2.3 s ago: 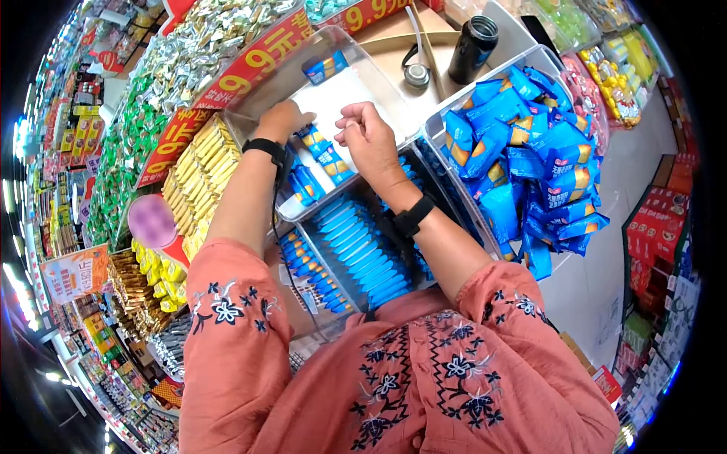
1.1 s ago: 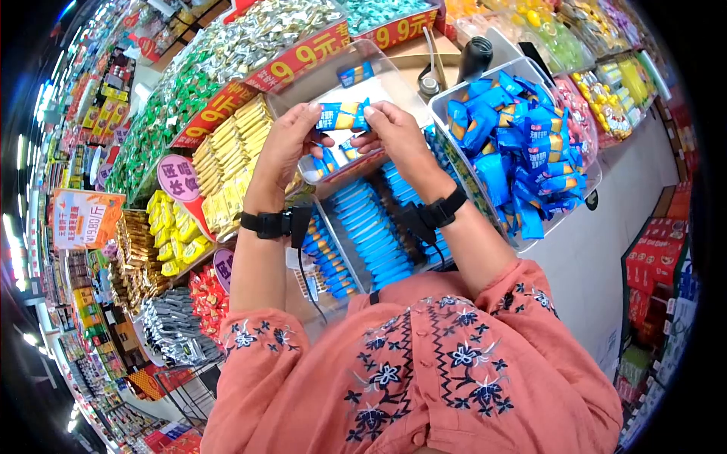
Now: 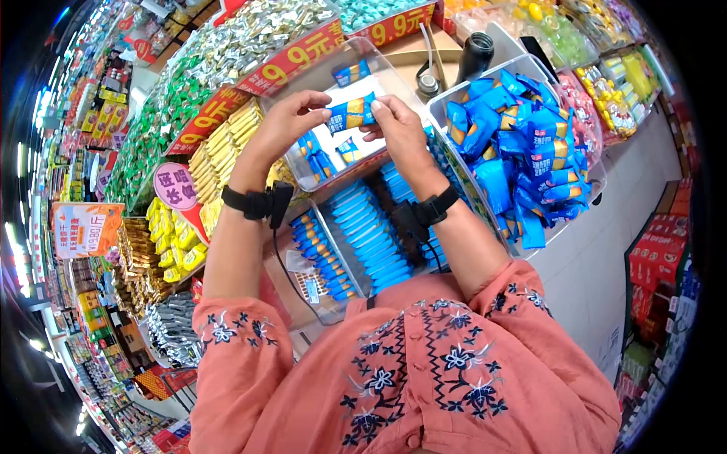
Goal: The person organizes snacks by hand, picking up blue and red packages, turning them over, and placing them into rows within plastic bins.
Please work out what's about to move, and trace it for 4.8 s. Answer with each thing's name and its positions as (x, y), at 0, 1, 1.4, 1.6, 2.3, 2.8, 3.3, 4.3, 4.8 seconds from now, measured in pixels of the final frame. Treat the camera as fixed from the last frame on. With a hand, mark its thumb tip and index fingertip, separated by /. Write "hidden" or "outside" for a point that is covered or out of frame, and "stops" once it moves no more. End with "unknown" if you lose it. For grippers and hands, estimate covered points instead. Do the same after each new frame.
blue cracker packet: (352, 113) (360, 72) (360, 73) (358, 75) stops
blue cracker packet: (348, 150) (348, 150) (348, 150) (348, 150) (348, 150) (350, 153) (353, 110) (320, 146) (318, 146)
left hand: (329, 113)/(329, 103) (357, 79)/(349, 69) (357, 79)/(348, 69) (353, 77)/(342, 67) (356, 145)/(351, 128) (361, 147)/(348, 141) (354, 105)/(348, 106) (307, 141)/(312, 132) (312, 151)/(315, 142)
right hand: (375, 101)/(364, 106) (382, 108)/(378, 102) (381, 109)/(379, 103) (382, 108)/(379, 102) (384, 108)/(380, 101) (384, 107)/(380, 101) (384, 105)/(381, 98) (354, 145)/(350, 136) (357, 126)/(351, 126)

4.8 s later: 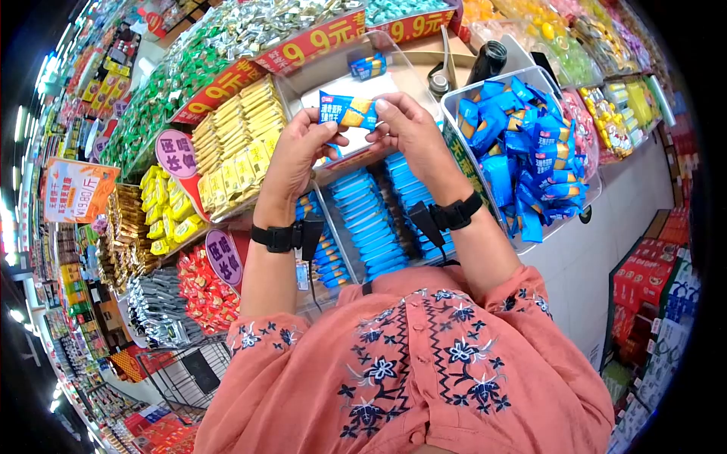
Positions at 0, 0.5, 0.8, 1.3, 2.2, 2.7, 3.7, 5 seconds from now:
blue cracker packet: (349, 111) (356, 106) (360, 101) (372, 67) (381, 68) (382, 68) (373, 69) (373, 69)
blue cracker packet: hidden hidden hidden hidden hidden hidden (344, 123) (397, 79)
blue cracker packet: hidden hidden hidden hidden hidden hidden (326, 149) (334, 123)
left hand: (334, 122)/(336, 115) (334, 103)/(334, 97) (351, 104)/(351, 93) (369, 74)/(362, 71) (374, 75)/(373, 61) (375, 74)/(371, 61) (337, 122)/(329, 117) (333, 120)/(330, 107)
right hand: (382, 103)/(373, 105) (384, 98)/(377, 99) (384, 96)/(377, 97) (393, 96)/(393, 92) (393, 104)/(393, 97) stops

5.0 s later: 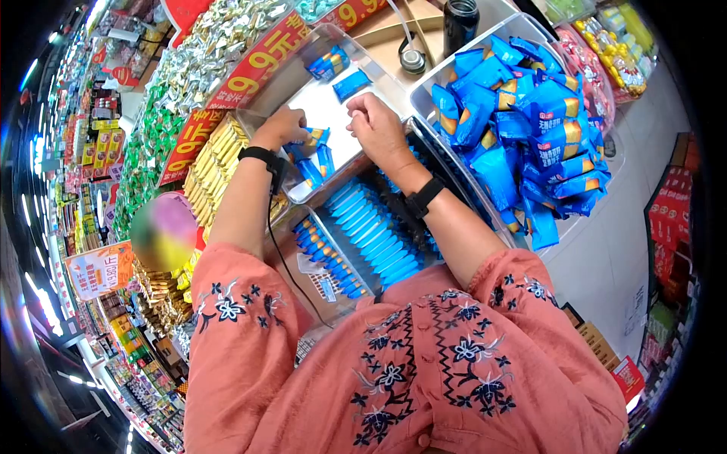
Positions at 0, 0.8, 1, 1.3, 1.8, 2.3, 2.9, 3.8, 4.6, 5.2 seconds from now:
blue cracker packet: (352, 85) (352, 85) (352, 85) (352, 85) (352, 85) (354, 80) (345, 66) hidden hidden hidden
blue cracker packet: (309, 141) (326, 113) (325, 116) (322, 118) (335, 91) (361, 94) (355, 85) (348, 73) (348, 73) (343, 78)
left hand: (307, 139)/(301, 125) (295, 103)/(313, 104) (292, 108)/(310, 107) (290, 111)/(307, 109) (333, 103)/(325, 97) (357, 104)/(351, 95) (347, 91)/(346, 83) (345, 77)/(334, 61) (349, 71)/(333, 55) (331, 149)/(316, 152)
right hand: (359, 111)/(353, 107) (353, 98)/(346, 93) (352, 100)/(346, 96) (350, 103)/(342, 97) (365, 108)/(366, 89) (369, 108)/(365, 95) stops

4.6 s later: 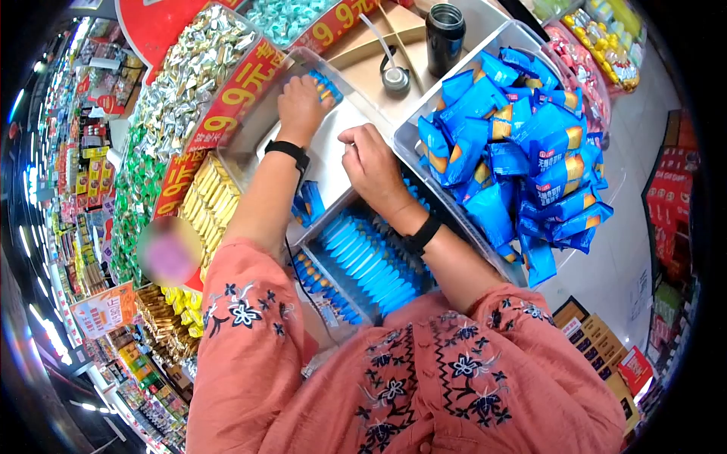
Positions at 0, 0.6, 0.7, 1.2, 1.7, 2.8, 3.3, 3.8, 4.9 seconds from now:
blue cracker packet: (312, 200) (312, 204) (312, 203) (271, 212) (290, 296) (292, 328) (299, 309) (315, 272) (316, 201)
left hand: (329, 98)/(311, 82) (318, 184)/(303, 187) (316, 186)/(308, 186) (251, 175)/(255, 166) (269, 263)/(287, 266) (276, 291)/(295, 293) (263, 261)/(278, 248) (303, 232)/(311, 218) (317, 189)/(308, 180)
right hand: (352, 151)/(348, 139) (352, 146)/(347, 138) (350, 146)/(346, 138) (295, 236)/(283, 191) (318, 240)/(314, 233) (328, 240)/(318, 248) (335, 222)/(326, 227) (344, 198)/(335, 204) (359, 166)/(345, 164)

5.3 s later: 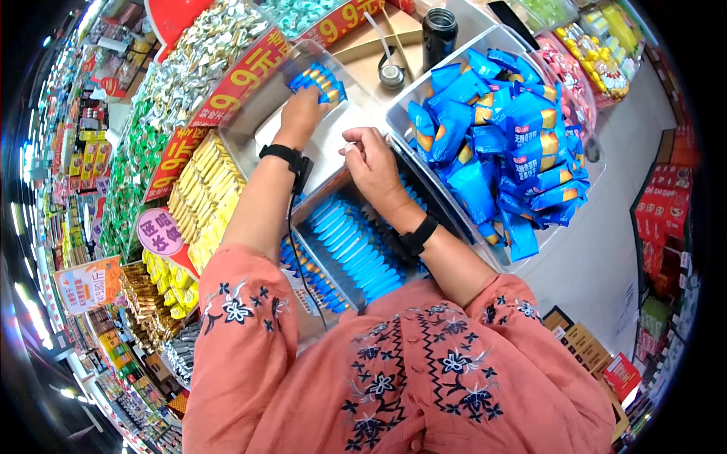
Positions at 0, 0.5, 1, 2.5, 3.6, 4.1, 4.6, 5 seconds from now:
blue cracker packet: hidden hidden hidden (288, 160) hidden hidden (292, 134) (281, 211)
blue cracker packet: hidden hidden hidden (311, 178) (311, 178) (312, 178) (295, 168) (303, 243)
left hand: (328, 106)/(317, 99) (328, 101)/(316, 88) (331, 100)/(319, 88) (276, 147)/(266, 150) (311, 168)/(304, 150) (324, 179)/(308, 179) (308, 145)/(298, 154) (291, 211)/(300, 203)
right hand: (348, 149)/(347, 138) (349, 149)/(350, 138) (351, 150)/(351, 139) (353, 154)/(349, 144) (350, 155)/(349, 146) (351, 155)/(349, 146) (351, 158)/(348, 147) (317, 207)/(316, 193)

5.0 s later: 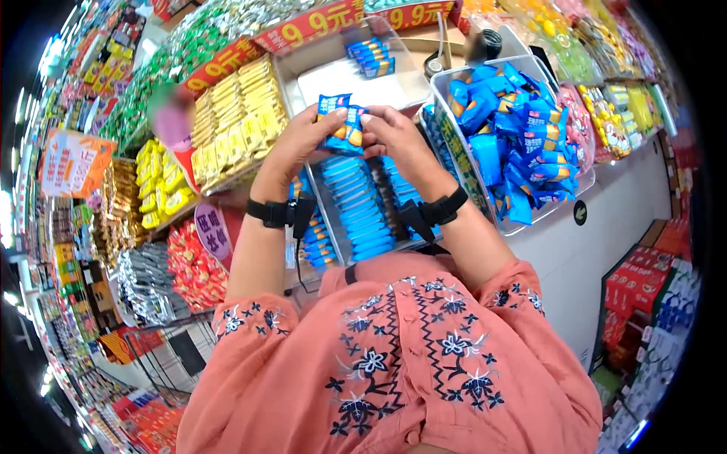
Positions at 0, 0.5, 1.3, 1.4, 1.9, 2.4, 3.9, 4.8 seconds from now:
blue cracker packet: (334, 109) (301, 178) (255, 202) (250, 205) (268, 193) (299, 163) (353, 128) (362, 120)
blue cracker packet: (350, 132) (335, 175) (286, 210) (285, 210) (307, 199) (349, 174) hidden hidden
left hand: (345, 109)/(347, 115) (303, 172)/(305, 159) (249, 209)/(253, 190) (243, 210)/(248, 193) (262, 200)/(268, 181) (304, 175)/(303, 150) (337, 127)/(331, 114) (348, 118)/(345, 110)
right hand: (365, 117)/(361, 115) (348, 158)/(346, 150) (296, 182)/(295, 174) (295, 182)/(293, 173) (325, 180)/(320, 162) (349, 155)/(347, 143) (370, 136)/(363, 131) unknown

